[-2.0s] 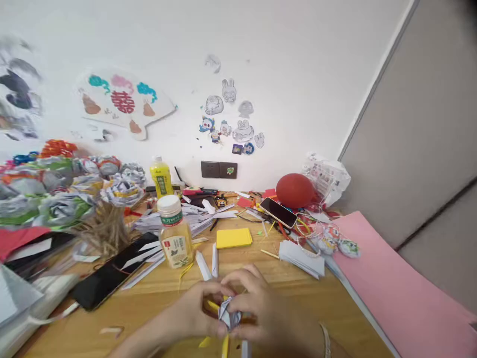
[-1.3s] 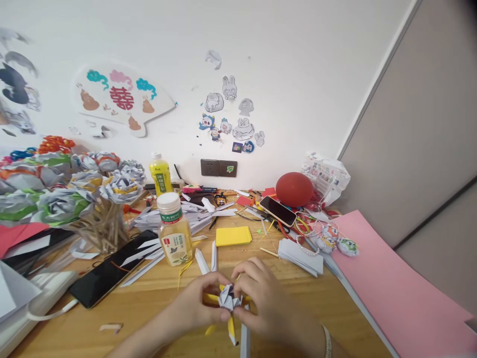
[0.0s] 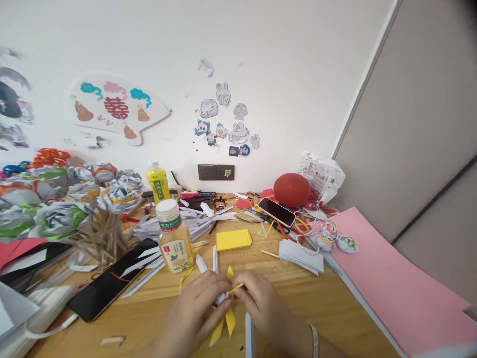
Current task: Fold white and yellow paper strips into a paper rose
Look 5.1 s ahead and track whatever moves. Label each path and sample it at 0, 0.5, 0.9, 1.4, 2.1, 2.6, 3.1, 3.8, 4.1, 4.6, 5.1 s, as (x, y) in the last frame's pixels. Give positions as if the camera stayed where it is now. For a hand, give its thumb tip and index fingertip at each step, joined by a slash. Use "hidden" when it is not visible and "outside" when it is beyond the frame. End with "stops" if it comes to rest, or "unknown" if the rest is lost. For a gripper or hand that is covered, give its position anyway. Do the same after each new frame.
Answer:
white and yellow paper rose: (223, 298) (222, 302) (225, 297) (230, 301) (227, 298) (226, 304) (222, 305) (224, 310) (224, 310) (226, 310) (226, 294)
left hand: (227, 302)/(236, 293) (228, 300)/(231, 300) (225, 300)/(233, 278) (223, 305)/(236, 286) (221, 288)/(230, 289) (222, 301)/(234, 292) (223, 298)/(230, 297) (221, 298)/(231, 301) (220, 296)/(230, 308) (220, 304)/(233, 305) (218, 297)/(233, 274)
right hand: (236, 288)/(232, 295) (235, 293)/(233, 298) (240, 288)/(236, 289) (242, 283)/(238, 283) (243, 286)/(235, 292) (240, 287)/(235, 293) (238, 291)/(232, 299) (239, 298)/(231, 305) (239, 295)/(231, 301) (236, 290)/(231, 296) (241, 280)/(237, 283)

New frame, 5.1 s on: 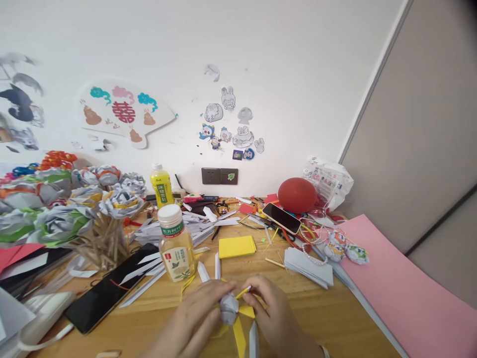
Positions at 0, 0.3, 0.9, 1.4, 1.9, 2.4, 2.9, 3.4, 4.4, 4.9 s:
white and yellow paper rose: (230, 308) (232, 308) (231, 311) (222, 302) (220, 299) (225, 304) (223, 298) (226, 302) (223, 298) (219, 293)
left hand: (222, 312)/(238, 286) (228, 315)/(237, 302) (229, 304)/(236, 307) (229, 304)/(234, 289) (229, 300)/(231, 290) (230, 300)/(237, 295) (227, 298)/(234, 290) (229, 300)/(236, 293) (226, 296)/(229, 289) (225, 296)/(227, 284)
right hand: (246, 292)/(241, 295) (244, 291)/(240, 295) (237, 295)/(237, 296) (238, 304)/(231, 297) (243, 302)/(241, 280) (239, 313)/(231, 316) (238, 313)/(236, 292) (238, 317)/(227, 321) (238, 319)/(228, 319) (231, 348)/(232, 303)

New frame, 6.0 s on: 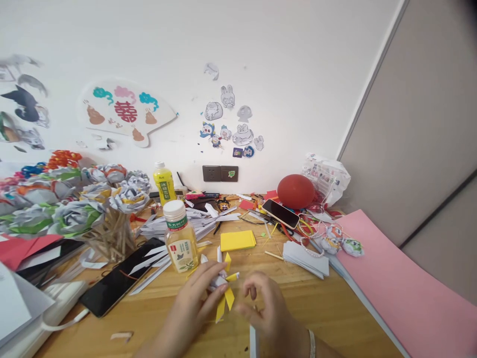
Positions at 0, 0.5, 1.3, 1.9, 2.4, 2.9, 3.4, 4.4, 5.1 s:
right hand: (237, 307)/(239, 290) (236, 300)/(230, 301) (240, 302)/(230, 297) (235, 299)/(231, 305) (240, 293)/(234, 296) (233, 304)/(227, 304) (244, 297)/(235, 294) (242, 298)/(235, 297) (241, 304)/(228, 308)

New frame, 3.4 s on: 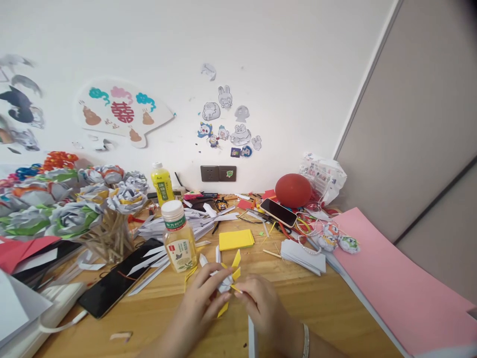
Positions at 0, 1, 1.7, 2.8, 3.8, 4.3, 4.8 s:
left hand: (229, 289)/(234, 272) (227, 286)/(230, 270) (228, 285)/(230, 273) (226, 297)/(236, 290) (225, 287)/(227, 271) (227, 295)/(237, 274) (226, 288)/(230, 267)
right hand: (243, 294)/(234, 291) (241, 295)/(234, 294) (240, 301)/(227, 305) (238, 301)/(234, 303) (241, 282)/(237, 285) (239, 284)/(236, 287) (238, 283)/(233, 283)

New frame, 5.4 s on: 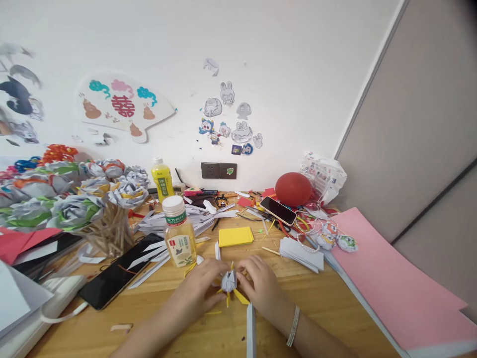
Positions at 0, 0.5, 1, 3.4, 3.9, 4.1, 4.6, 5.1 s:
white and yellow paper rose: (229, 281) (227, 279) (228, 272) hidden hidden hidden (230, 278) (236, 282)
thin wooden stick: hidden hidden hidden hidden hidden (233, 192) (249, 210) (245, 274)
left hand: (222, 290)/(231, 273) (223, 274)/(222, 280) (221, 272)/(222, 276) unknown
right hand: (241, 273)/(237, 275) (231, 290)/(235, 288) (245, 271)/(243, 274) (239, 213)/(239, 213) unknown

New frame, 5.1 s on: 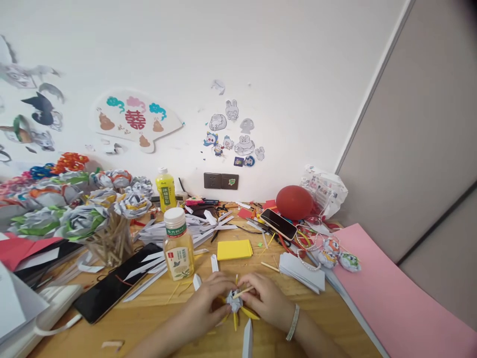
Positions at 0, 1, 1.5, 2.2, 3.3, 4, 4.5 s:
thin wooden stick: (244, 291) (235, 294) (233, 295) (240, 298) (236, 300) (251, 279) (238, 301)
left hand: (234, 305)/(243, 296) (234, 295)/(234, 301) (233, 297)/(233, 305) (234, 298)/(234, 303) (231, 297)/(233, 304) (229, 292)/(229, 301) (231, 292)/(229, 303)
right hand: (243, 294)/(238, 288) (239, 295)/(239, 306) (236, 300)/(238, 307) (236, 299)/(237, 304) (233, 300)/(238, 304) (257, 281)/(252, 283) (231, 301)/(232, 303)

